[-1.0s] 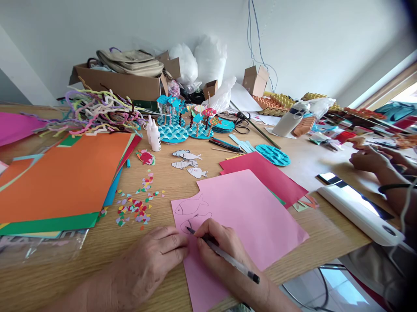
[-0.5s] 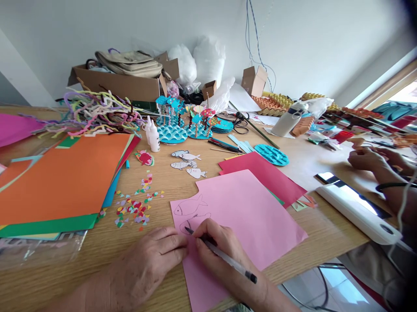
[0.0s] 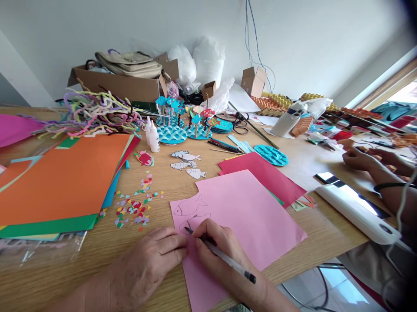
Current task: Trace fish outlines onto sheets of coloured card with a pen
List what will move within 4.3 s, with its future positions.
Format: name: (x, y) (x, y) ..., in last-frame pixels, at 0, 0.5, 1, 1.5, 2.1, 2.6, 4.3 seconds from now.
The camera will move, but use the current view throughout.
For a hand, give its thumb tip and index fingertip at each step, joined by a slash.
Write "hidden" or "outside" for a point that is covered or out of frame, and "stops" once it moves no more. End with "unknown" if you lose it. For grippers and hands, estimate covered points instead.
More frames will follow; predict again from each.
left hand: (171, 258)/(195, 254) (171, 256)/(195, 254) (171, 258)/(195, 255) (171, 258)/(195, 254) (172, 258)/(195, 254) (172, 257)/(195, 253) (187, 203)/(196, 203)

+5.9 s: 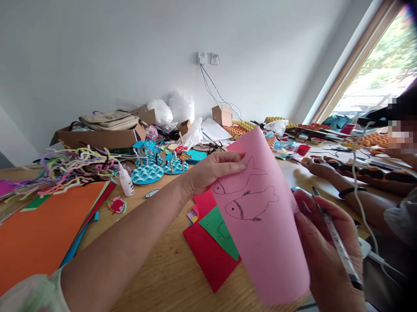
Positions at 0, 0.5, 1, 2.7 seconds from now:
clear pen with black ends: (336, 238) (264, 225) (258, 227) (200, 271)
pink card with fish drawings: (261, 217) (228, 221) (232, 223) (223, 222)
left hand: (250, 167)/(250, 170) (206, 202)/(205, 203) (177, 208)/(176, 205) outside/(37, 280)
right hand: (300, 212)/(313, 198) (251, 216)/(247, 211) (251, 221)/(246, 212) (193, 263)/(180, 261)

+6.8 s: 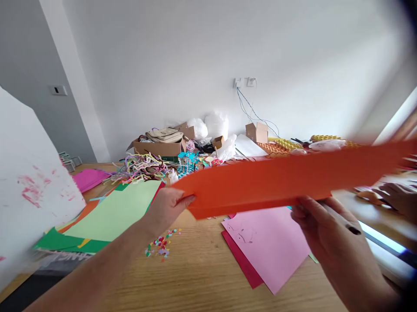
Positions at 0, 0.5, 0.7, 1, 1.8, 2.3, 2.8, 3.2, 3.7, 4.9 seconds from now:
clear pen with black ends: hidden outside (350, 297) (316, 280) (236, 255) (226, 243) (228, 241) (228, 241) (230, 241) (224, 239)
orange card sheet: (274, 180) (253, 258) (249, 271) (241, 272) (247, 269) stops
white paper fish template: hidden (202, 199) (202, 199) (202, 199) (202, 199) (202, 199) (202, 200) (202, 201) (201, 193) (205, 245)
left hand: (192, 196)/(193, 203) (208, 232)/(204, 232) (207, 244)/(208, 246) (203, 243)/(212, 228) (191, 245)/(205, 251) (193, 203)/(199, 200) unknown

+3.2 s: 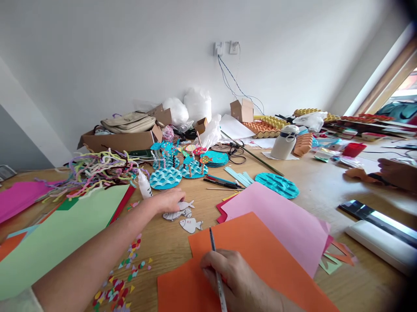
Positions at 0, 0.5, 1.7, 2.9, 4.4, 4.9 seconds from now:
clear pen with black ends: (218, 275) (219, 275) (212, 273) (201, 275) (209, 282) (209, 281)
white paper fish template: (183, 205) (180, 196) (184, 289) (176, 293) (179, 288) (180, 285)
left hand: (184, 207)/(185, 201) (181, 200)/(181, 196) (160, 294)/(177, 285) outside outside outside
right hand: (212, 269)/(205, 278) (212, 267)/(206, 277) (203, 275)/(202, 271) (201, 273)/(192, 270) (201, 276)/(195, 280) (203, 271)/(196, 279)

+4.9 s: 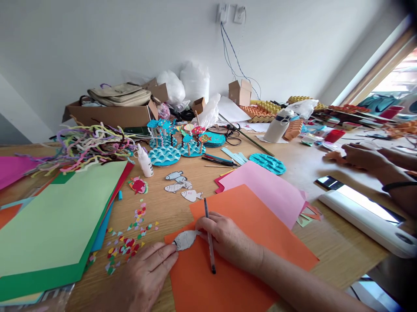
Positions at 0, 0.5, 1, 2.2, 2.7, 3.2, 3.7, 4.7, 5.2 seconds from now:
clear pen with black ends: (210, 236) (209, 236) (209, 236) (207, 244) (205, 245) (206, 242) (206, 243) (213, 231) (209, 234)
left hand: (159, 267)/(185, 258) (160, 263)/(181, 256) (158, 263)/(181, 254) (176, 266)/(187, 251) (167, 260)/(185, 248) (162, 235)/(179, 236) (169, 237)/(177, 248) (167, 247)/(183, 248) (162, 240)/(180, 244)
right hand: (205, 229)/(199, 235) (205, 230)/(199, 235) (203, 229)/(199, 236) (197, 234)/(193, 240) (197, 235)/(194, 241) (198, 233)/(194, 239) (198, 232)/(195, 240) (202, 236)/(198, 227) (199, 236)/(195, 234)

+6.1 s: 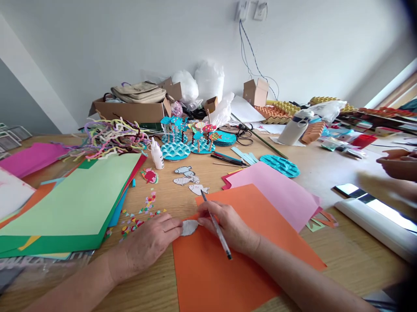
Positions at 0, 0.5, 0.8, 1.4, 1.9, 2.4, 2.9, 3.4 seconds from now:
clear pen with black ends: (216, 224) (218, 213) (215, 216) (214, 232) (213, 231) (215, 229) (217, 230) (206, 238)
white paper fish template: (189, 227) (191, 226) (190, 224) (190, 227) (188, 228) (188, 228) (186, 228) (180, 232)
left hand: (174, 233)/(187, 235) (179, 241)/(194, 233) (177, 239)/(197, 234) (174, 235)/(191, 232) (175, 225)/(185, 235) (180, 227)/(186, 234) (181, 225)/(187, 235) (179, 228)/(183, 238)
right hand: (201, 219)/(199, 218) (204, 215)/(197, 216) (199, 214)/(194, 216) (199, 221)/(192, 223) (198, 221)/(192, 223) (199, 218)/(195, 220) (199, 233)/(195, 233) (191, 238)/(184, 239)

